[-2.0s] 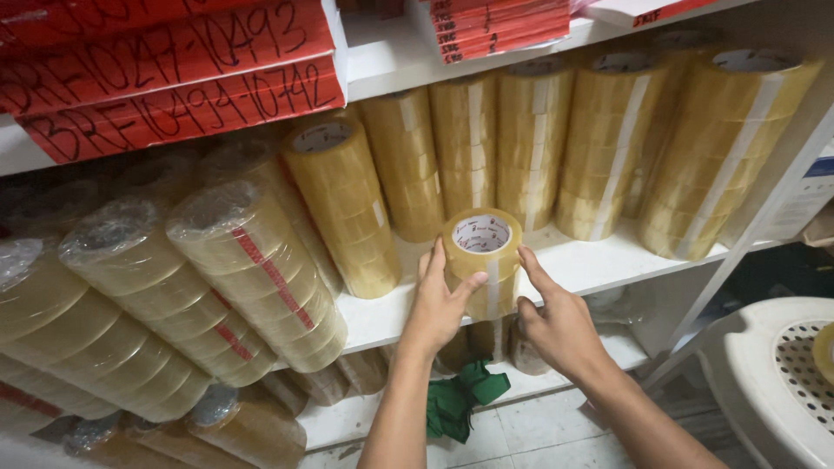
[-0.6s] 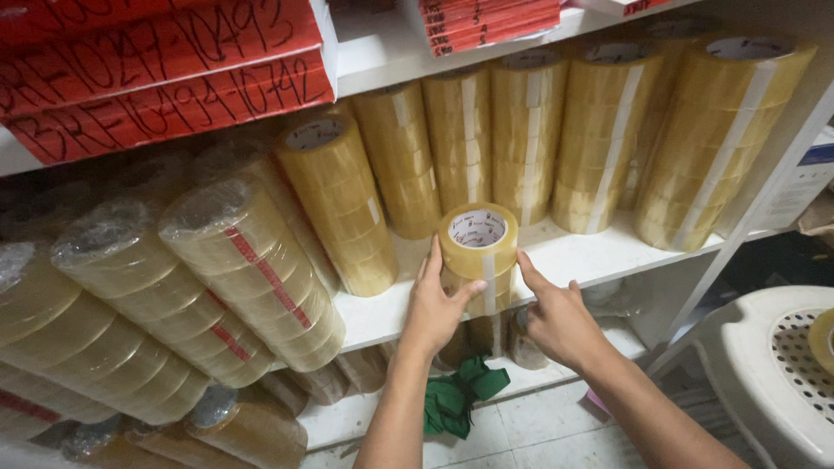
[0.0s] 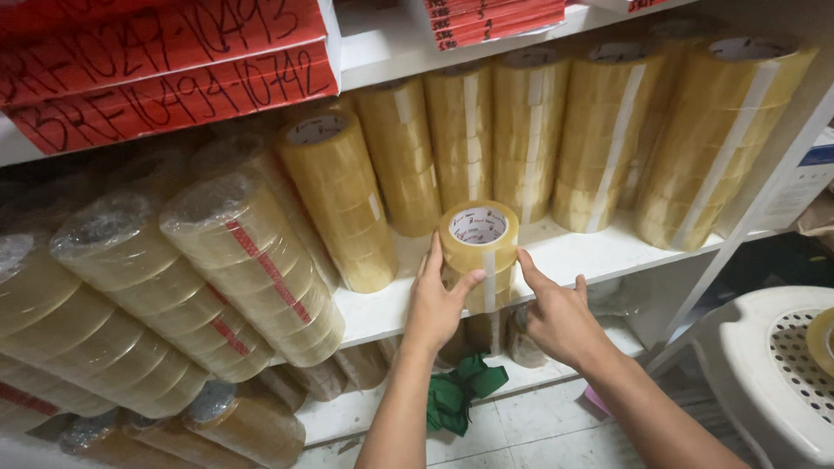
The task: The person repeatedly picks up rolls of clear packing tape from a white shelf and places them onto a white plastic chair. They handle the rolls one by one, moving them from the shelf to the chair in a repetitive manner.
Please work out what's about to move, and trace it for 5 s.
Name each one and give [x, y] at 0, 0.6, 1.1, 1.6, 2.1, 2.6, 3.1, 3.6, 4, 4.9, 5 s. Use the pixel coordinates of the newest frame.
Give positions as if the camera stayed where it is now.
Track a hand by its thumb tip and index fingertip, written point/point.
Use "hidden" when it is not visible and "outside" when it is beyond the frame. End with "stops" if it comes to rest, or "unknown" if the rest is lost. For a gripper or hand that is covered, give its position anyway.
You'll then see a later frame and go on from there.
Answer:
short stack of clear tape rolls: [480, 257] [480, 257] [484, 256] [488, 258] [488, 258] [488, 258] [488, 258] [488, 258] [490, 281] stops
clear packing tape roll: [822, 341] [822, 341] [822, 341] [822, 341] outside [828, 316] [613, 214] [491, 205] [487, 216] stops
left hand: [485, 269]/[435, 231] [484, 271]/[436, 232] [488, 262]/[439, 219] [703, 355]/[710, 341] outside/[800, 331] outside/[786, 287] [622, 261]/[563, 201] [481, 233]/[443, 199] [475, 238]/[439, 212] [472, 240]/[438, 215] [470, 245]/[436, 219]
right hand: [536, 312]/[521, 252] [522, 319]/[519, 245] [545, 312]/[549, 247] outside outside outside [654, 257]/[662, 226] [532, 258]/[538, 205] [521, 266]/[529, 217] [514, 276]/[527, 214] [513, 282]/[529, 220]

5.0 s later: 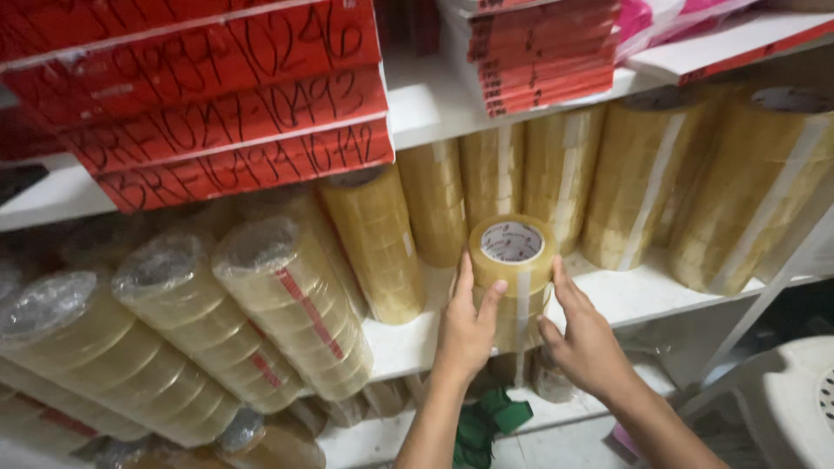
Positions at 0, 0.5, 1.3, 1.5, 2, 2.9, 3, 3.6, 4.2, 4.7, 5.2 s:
left hand: [499, 284]/[464, 254] [508, 290]/[467, 252] [507, 289]/[465, 253] [518, 299]/[464, 257] [517, 300]/[467, 258] [518, 319]/[470, 281] [516, 319]/[471, 283] [523, 317]/[477, 278] [513, 310]/[480, 279] [522, 313]/[476, 276] [534, 311]/[473, 257]
right hand: [541, 320]/[558, 258] [541, 326]/[558, 255] [532, 327]/[556, 255] [535, 326]/[564, 253] [540, 324]/[558, 255] [539, 325]/[552, 280] [534, 324]/[548, 276] [524, 322]/[550, 274] [530, 307]/[553, 274] [524, 301]/[550, 267] [530, 311]/[550, 260]

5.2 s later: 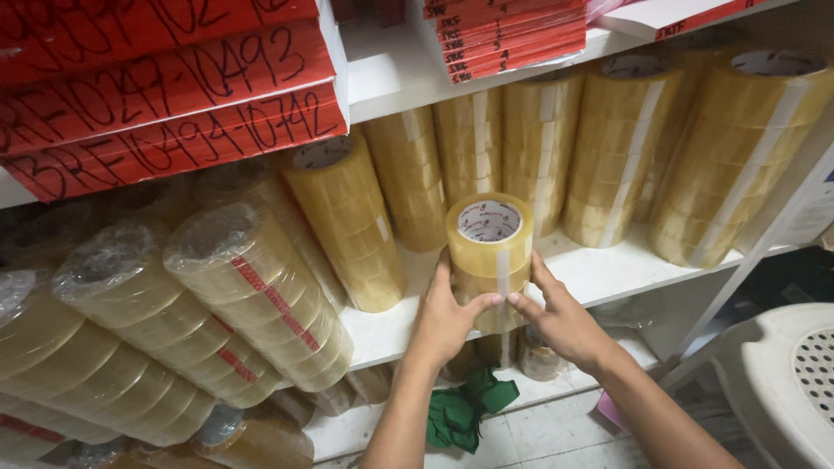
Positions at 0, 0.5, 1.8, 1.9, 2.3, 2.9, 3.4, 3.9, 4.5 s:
clear packing tape roll: hidden hidden outside outside outside outside outside [669, 294] [552, 287]
left hand: [510, 292]/[448, 239] [507, 292]/[448, 238] outside outside outside outside outside/[781, 312] [602, 313]/[595, 274] [606, 355]/[481, 251]
right hand: [508, 292]/[527, 240] [510, 294]/[528, 242] outside outside outside outside outside [740, 311]/[727, 267] [628, 272]/[599, 240]

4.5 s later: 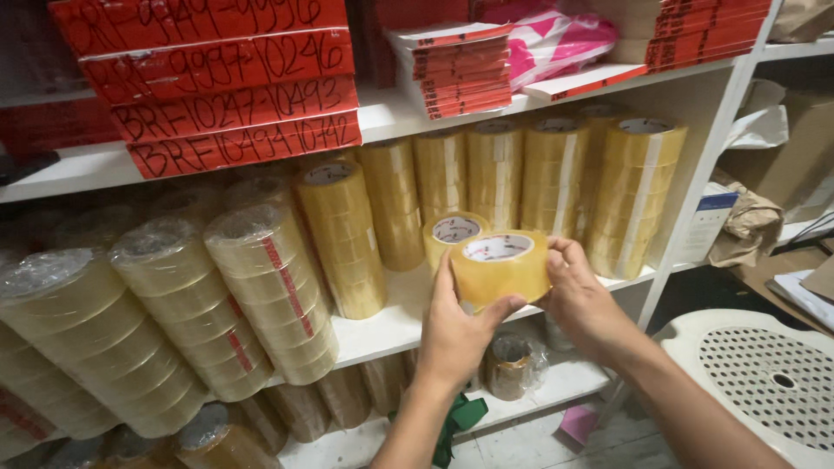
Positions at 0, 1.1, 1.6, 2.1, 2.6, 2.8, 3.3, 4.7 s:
short stack of clear tape rolls: [440, 276] [440, 276] [440, 276] [440, 276] [440, 276] [440, 276] [440, 276] [458, 297]
clear packing tape roll: [455, 234] [455, 234] [455, 234] [455, 234] [455, 234] [455, 234] [455, 234] [457, 262]
clear packing tape roll: [500, 266] [461, 213] [461, 216] [459, 217] stops
left hand: [533, 295]/[450, 242] [452, 241]/[422, 211] [455, 247]/[425, 220] [452, 249]/[424, 226] [452, 251]/[424, 227] [452, 252]/[424, 228] [452, 252]/[424, 229] [464, 314]/[437, 293]
right hand: [555, 259]/[537, 241] [485, 229]/[497, 196] [486, 238]/[498, 212] [486, 238]/[495, 210] [486, 238]/[499, 204] [486, 240]/[504, 205] [483, 242]/[499, 208] [457, 316]/[478, 252]

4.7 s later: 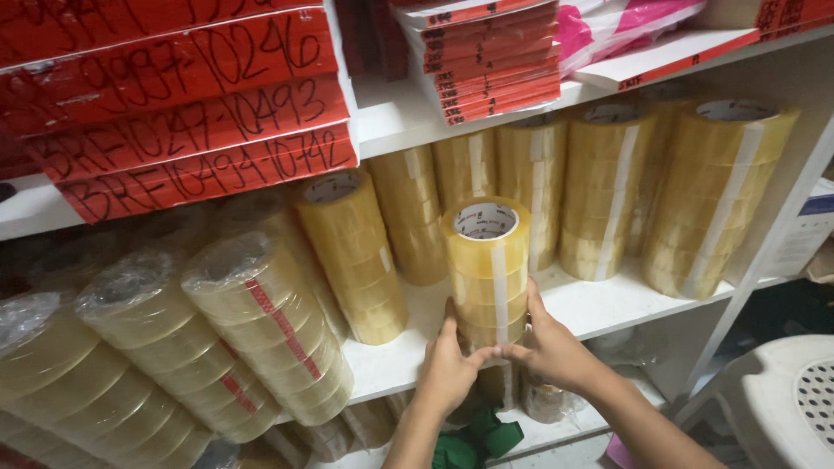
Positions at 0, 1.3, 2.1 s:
short stack of clear tape rolls: [491, 326] [606, 303] [640, 288]
clear packing tape roll: [489, 283] [608, 262] [645, 248]
clear packing tape roll: [486, 234] [610, 214] [652, 201]
left hand: [498, 348]/[465, 318] [597, 330]/[552, 277] [629, 323]/[588, 273]
right hand: [491, 351]/[514, 271] [601, 325]/[637, 260] [640, 314]/[689, 263]

